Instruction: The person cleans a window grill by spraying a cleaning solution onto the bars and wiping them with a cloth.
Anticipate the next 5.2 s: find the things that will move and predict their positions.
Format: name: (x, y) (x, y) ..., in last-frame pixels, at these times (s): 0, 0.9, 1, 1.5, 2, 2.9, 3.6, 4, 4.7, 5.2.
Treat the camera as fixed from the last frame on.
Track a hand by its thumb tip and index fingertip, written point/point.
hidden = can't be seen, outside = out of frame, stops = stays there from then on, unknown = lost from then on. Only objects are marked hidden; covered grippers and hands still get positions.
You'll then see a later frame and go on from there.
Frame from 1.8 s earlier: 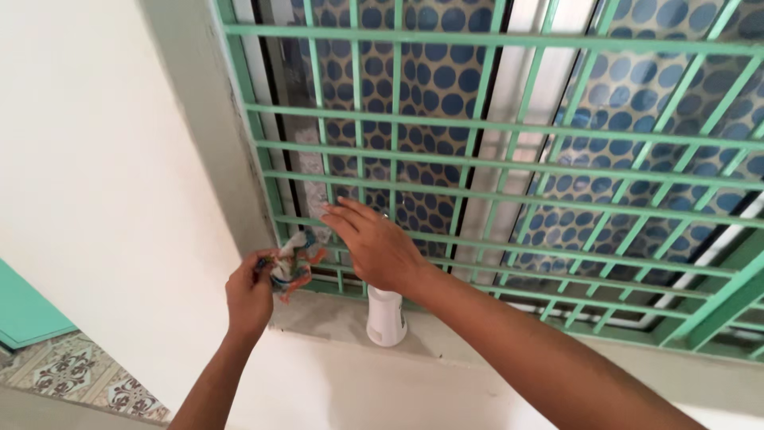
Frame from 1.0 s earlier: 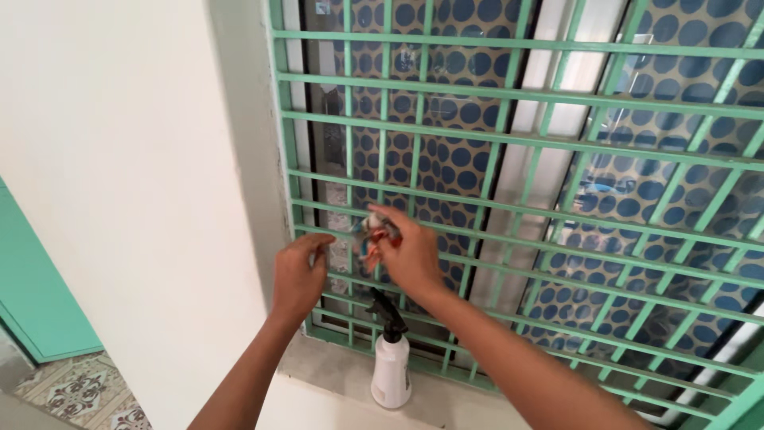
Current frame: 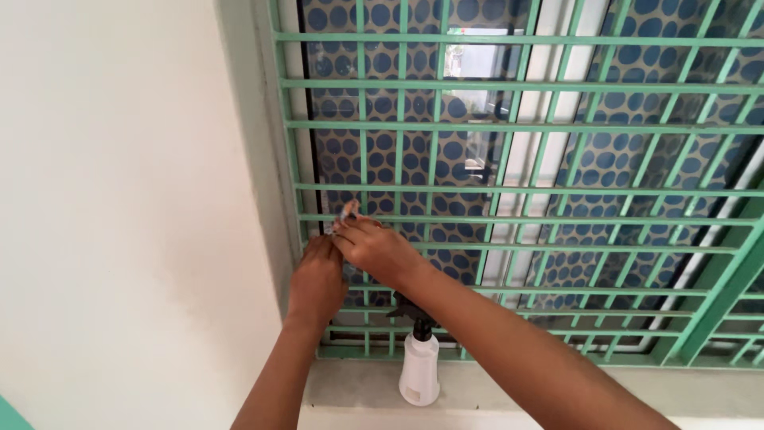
multicolored patterned cloth: (347, 216) (345, 262) (341, 258) (331, 261) (332, 259) (342, 269) (349, 269) (342, 263) (354, 272) (346, 305)
left hand: (332, 274)/(337, 244) (311, 310)/(319, 259) (311, 312)/(317, 260) (315, 324)/(318, 273) (325, 325)/(321, 285) (344, 283)/(338, 263) (355, 264)/(347, 257) (345, 267)/(345, 262) (349, 278)/(352, 269) (351, 301)/(346, 301)
right hand: (354, 243)/(334, 231) (347, 285)/(328, 272) (347, 278)/(332, 263) (340, 274)/(329, 257) (348, 264)/(338, 252) (369, 291)/(352, 281) (381, 267)/(359, 232) (385, 276)/(360, 233) (386, 276)/(361, 235) (397, 313)/(379, 270)

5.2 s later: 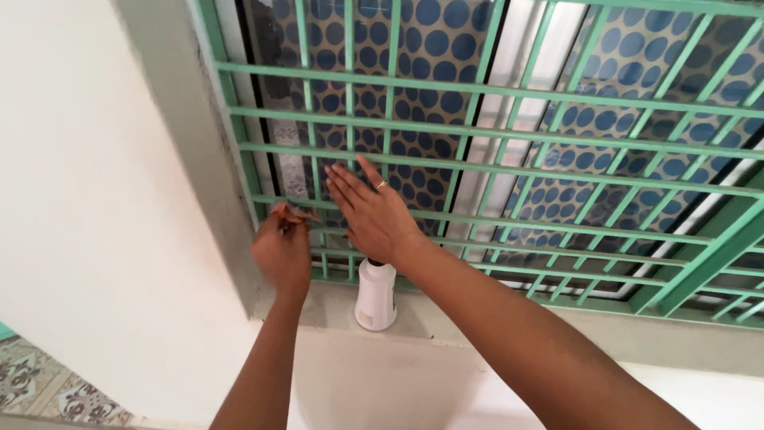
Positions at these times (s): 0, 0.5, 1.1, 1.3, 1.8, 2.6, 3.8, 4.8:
multicolored patterned cloth: (290, 219) (299, 219) (310, 219) (301, 220) (277, 256) (306, 239) (306, 261) (297, 225)
left hand: (297, 214)/(291, 213) (300, 220)/(302, 219) (304, 222)/(311, 221) (299, 224)/(305, 224) (286, 260)/(273, 257) (309, 242)/(310, 245) (316, 263)/(314, 261) (263, 212)/(270, 216)
right hand: (347, 232)/(329, 182) (347, 242)/(332, 190) (340, 242)/(333, 193) (338, 242)/(332, 193) (348, 237)/(332, 202) (347, 244)/(335, 204) (350, 251)/(343, 240) (349, 271)/(348, 233)

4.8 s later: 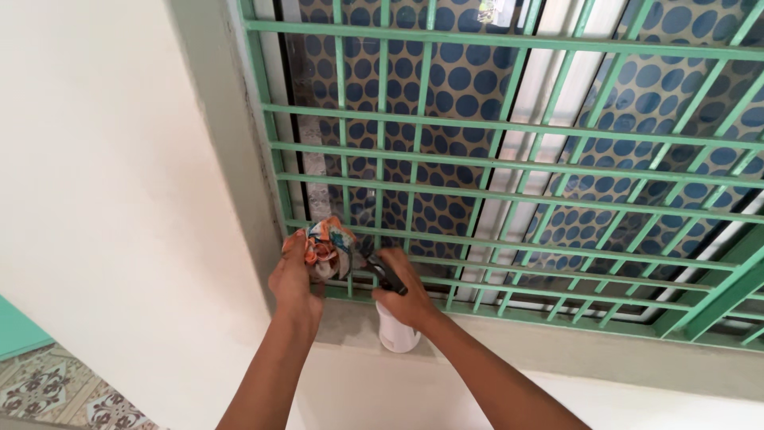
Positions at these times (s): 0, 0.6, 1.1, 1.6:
multicolored patterned cloth: (328, 248) (335, 245) (349, 237) (450, 208)
white spray bottle with black nozzle: (396, 315) (446, 307) (458, 309) (554, 314)
left hand: (299, 236)/(304, 240) (311, 239)/(307, 225) (348, 235)/(344, 232) (463, 210)/(436, 196)
right hand: (377, 292)/(376, 256) (404, 273)/(392, 272) (401, 267)/(378, 248) (520, 251)/(507, 241)

